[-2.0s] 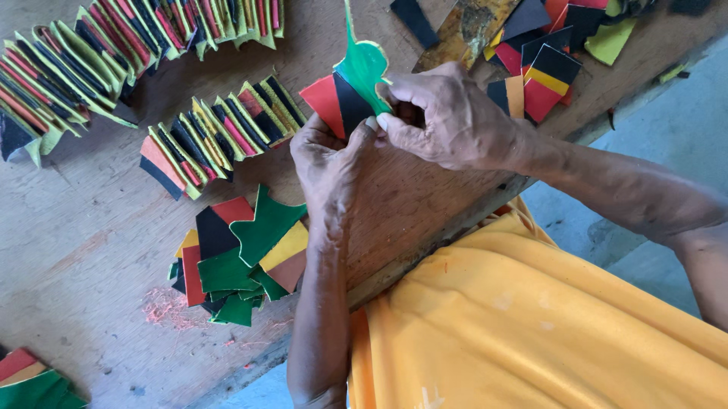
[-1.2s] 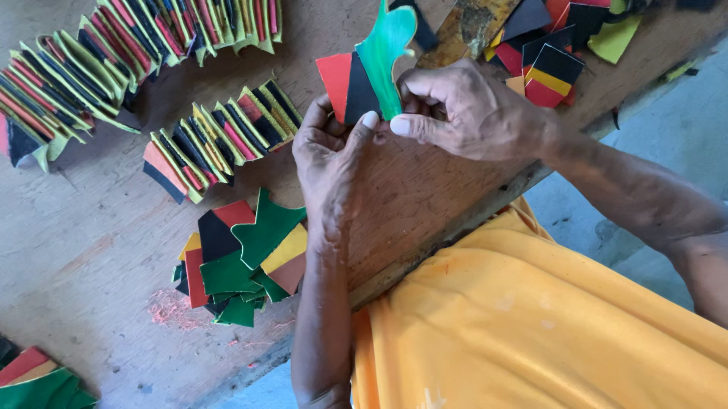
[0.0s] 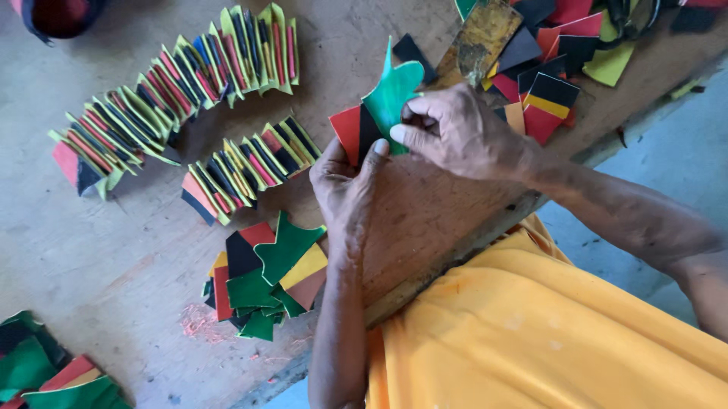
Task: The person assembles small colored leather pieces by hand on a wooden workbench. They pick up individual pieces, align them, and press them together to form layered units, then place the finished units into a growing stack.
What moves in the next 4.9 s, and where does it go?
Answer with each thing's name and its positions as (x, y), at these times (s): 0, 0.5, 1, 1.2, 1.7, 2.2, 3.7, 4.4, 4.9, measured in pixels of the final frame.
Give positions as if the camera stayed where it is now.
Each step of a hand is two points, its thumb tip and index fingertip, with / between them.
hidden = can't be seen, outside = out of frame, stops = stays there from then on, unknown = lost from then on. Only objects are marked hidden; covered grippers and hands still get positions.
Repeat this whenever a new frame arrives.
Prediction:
red and black leather piece with pointed green top: (377, 116) (392, 135) (392, 155) (392, 157) (383, 149) (380, 137) (355, 116) (345, 116) (359, 116)
left hand: (383, 140)/(376, 124) (393, 154)/(384, 132) (376, 139)/(374, 131) (378, 138)/(374, 131) (357, 135)/(358, 132) (337, 137)/(354, 116) (366, 159)/(352, 138) (359, 166)/(353, 146) (358, 160)/(355, 146)
right hand: (395, 133)/(414, 124) (395, 132)/(399, 122) (388, 135)/(396, 125) (379, 135)/(392, 125) (394, 190)/(392, 173) (408, 71)/(414, 60) (355, 112)/(366, 105) (363, 137)/(367, 127) (407, 149)/(417, 144)

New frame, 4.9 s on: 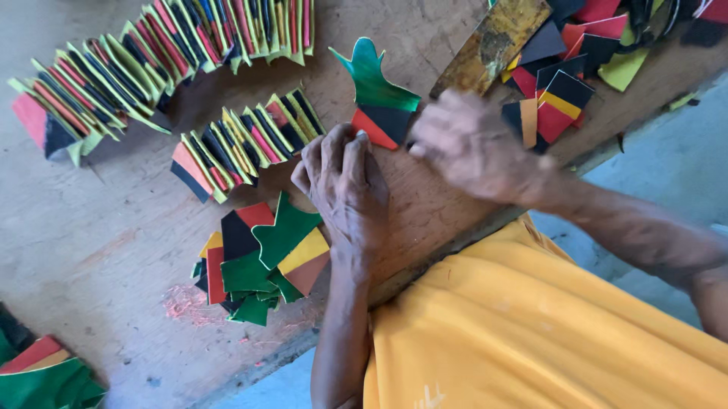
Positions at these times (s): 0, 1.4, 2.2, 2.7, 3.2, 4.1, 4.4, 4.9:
red and black leather piece with pointed green top: (379, 102) (293, 237) stops
red and black leather piece: hidden hidden (307, 17) (369, 15) (376, 116) (380, 126) stops
small notched green leather piece: hidden hidden hidden hidden (398, 108) (429, 97) (417, 109) (412, 106)
left hand: (366, 149)/(364, 134) (315, 194)/(283, 160) (299, 66)/outside (319, 89)/outside (392, 131)/(341, 83) (386, 141)/(371, 115) (383, 140)/(360, 105) (374, 139)/(357, 114)
right hand: (418, 141)/(428, 137) (374, 114)/(372, 93) (334, 25)/outside (399, 1)/outside (412, 124)/(390, 91) (438, 134)/(423, 67) (442, 134)/(421, 79) (432, 130)/(420, 84)

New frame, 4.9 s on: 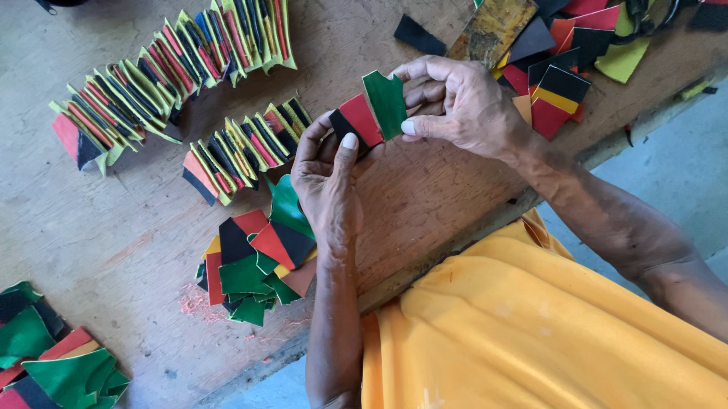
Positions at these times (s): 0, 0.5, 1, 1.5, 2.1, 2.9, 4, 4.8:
left hand: (349, 137)/(335, 114) (350, 138)/(336, 115) (353, 139)/(337, 130) (363, 141)/(358, 121) (367, 144)/(362, 122) (381, 150)/(364, 123) (385, 152)/(356, 116) (374, 144)/(357, 119)
right hand: (406, 126)/(393, 81) (409, 105)/(388, 88) (406, 118)/(392, 81) (408, 122)/(393, 95) (407, 121)/(393, 95) (402, 142)/(396, 110) (398, 147)/(392, 114) (393, 146)/(392, 130)

